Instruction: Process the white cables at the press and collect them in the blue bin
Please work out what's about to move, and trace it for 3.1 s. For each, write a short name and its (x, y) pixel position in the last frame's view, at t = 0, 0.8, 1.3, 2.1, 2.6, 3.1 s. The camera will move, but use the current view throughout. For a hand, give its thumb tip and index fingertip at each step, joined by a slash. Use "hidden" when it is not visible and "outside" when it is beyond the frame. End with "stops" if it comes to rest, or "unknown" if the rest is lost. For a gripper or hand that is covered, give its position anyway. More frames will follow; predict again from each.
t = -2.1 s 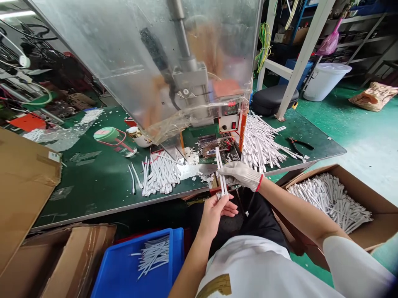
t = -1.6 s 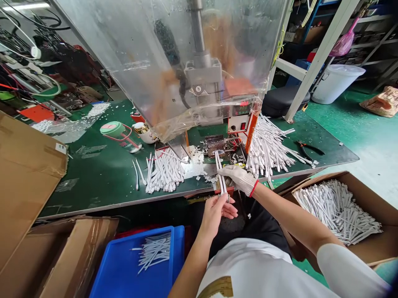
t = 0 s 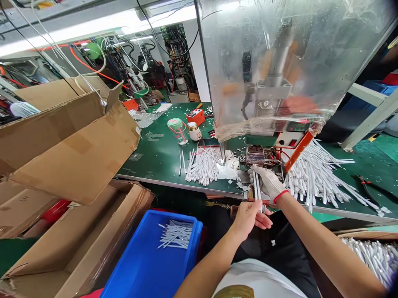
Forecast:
pair of white cables: (257, 189) (270, 208) hidden hidden hidden hidden
pair of white cables: hidden hidden hidden (298, 207) (287, 201) (266, 190)
left hand: (262, 198)/(270, 214) (261, 234)/(259, 251) unknown

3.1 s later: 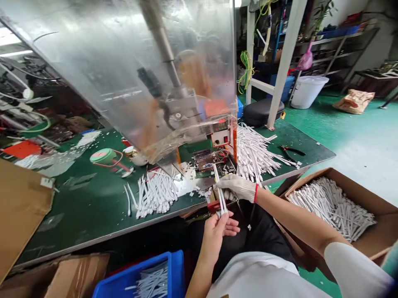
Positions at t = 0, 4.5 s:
left hand: (228, 212)/(232, 215) (234, 229)/(235, 239)

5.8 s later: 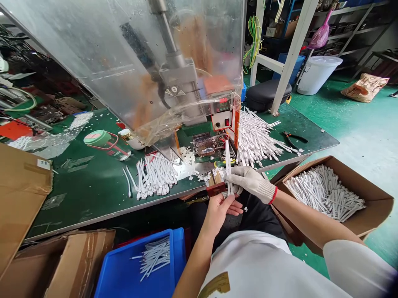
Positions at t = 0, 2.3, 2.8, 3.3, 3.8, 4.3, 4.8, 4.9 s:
pair of white cables: (228, 168) (211, 176) (211, 175) (218, 210) (148, 207) (142, 178) hidden hidden
left hand: (235, 194)/(238, 200) (215, 184)/(229, 193) (217, 188)/(226, 197) (219, 239)/(225, 257) (157, 229)/(165, 234) (152, 193)/(152, 199) (192, 204)/(193, 202) (206, 203)/(208, 201)
right hand: (225, 176)/(226, 181) (203, 155)/(204, 159) (203, 156)/(205, 162) (245, 131)/(244, 143) (262, 143)/(264, 144) unknown

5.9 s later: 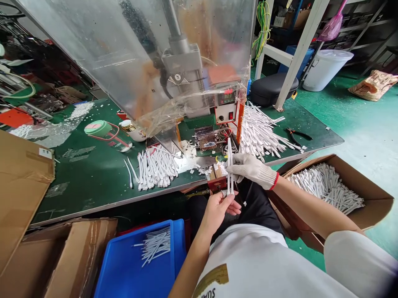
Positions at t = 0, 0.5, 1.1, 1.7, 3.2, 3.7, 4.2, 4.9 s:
pair of white cables: (230, 166) (215, 165) (216, 164) (216, 166) (223, 180) hidden hidden hidden
pair of white cables: hidden hidden hidden hidden hidden hidden (285, 135) (238, 160)
left hand: (234, 193)/(237, 194) (224, 185)/(227, 188) (223, 179)/(230, 192) (223, 177)/(232, 185) (222, 210)/(226, 223) unknown
right hand: (226, 169)/(229, 170) (212, 161)/(214, 165) (213, 157)/(214, 161) (211, 149)/(210, 154) (230, 141)/(231, 147) (273, 142)/(271, 136) (279, 131)/(284, 135) (233, 165)/(239, 170)

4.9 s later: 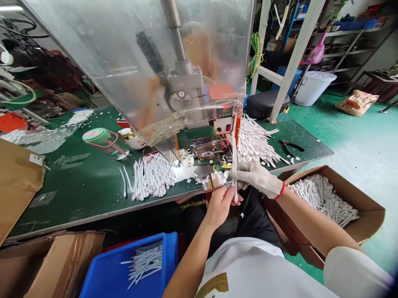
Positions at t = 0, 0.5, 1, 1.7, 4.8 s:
pair of white cables: (235, 170) (227, 171) (214, 175) (214, 175) hidden
left hand: (236, 187)/(241, 196) (230, 200)/(234, 201) (222, 194)/(226, 196) (221, 190)/(227, 199) (172, 210)/(173, 208)
right hand: (230, 174)/(235, 180) (223, 178)/(226, 183) (210, 173)/(213, 177) (210, 169)/(212, 173) (272, 147)/(271, 150)

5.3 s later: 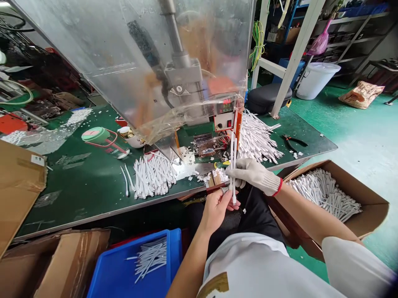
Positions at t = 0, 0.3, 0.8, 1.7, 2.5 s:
pair of white cables: (233, 167) (229, 167) (220, 171) (213, 170) (213, 172)
left hand: (233, 188)/(238, 195) (227, 196)/(233, 199) (228, 196)/(231, 197) (222, 186)/(229, 196) (219, 183)/(230, 195)
right hand: (226, 172)/(229, 176) (221, 169)/(224, 171) (216, 178)/(218, 180) (209, 164)/(210, 170) (207, 154)/(206, 161)

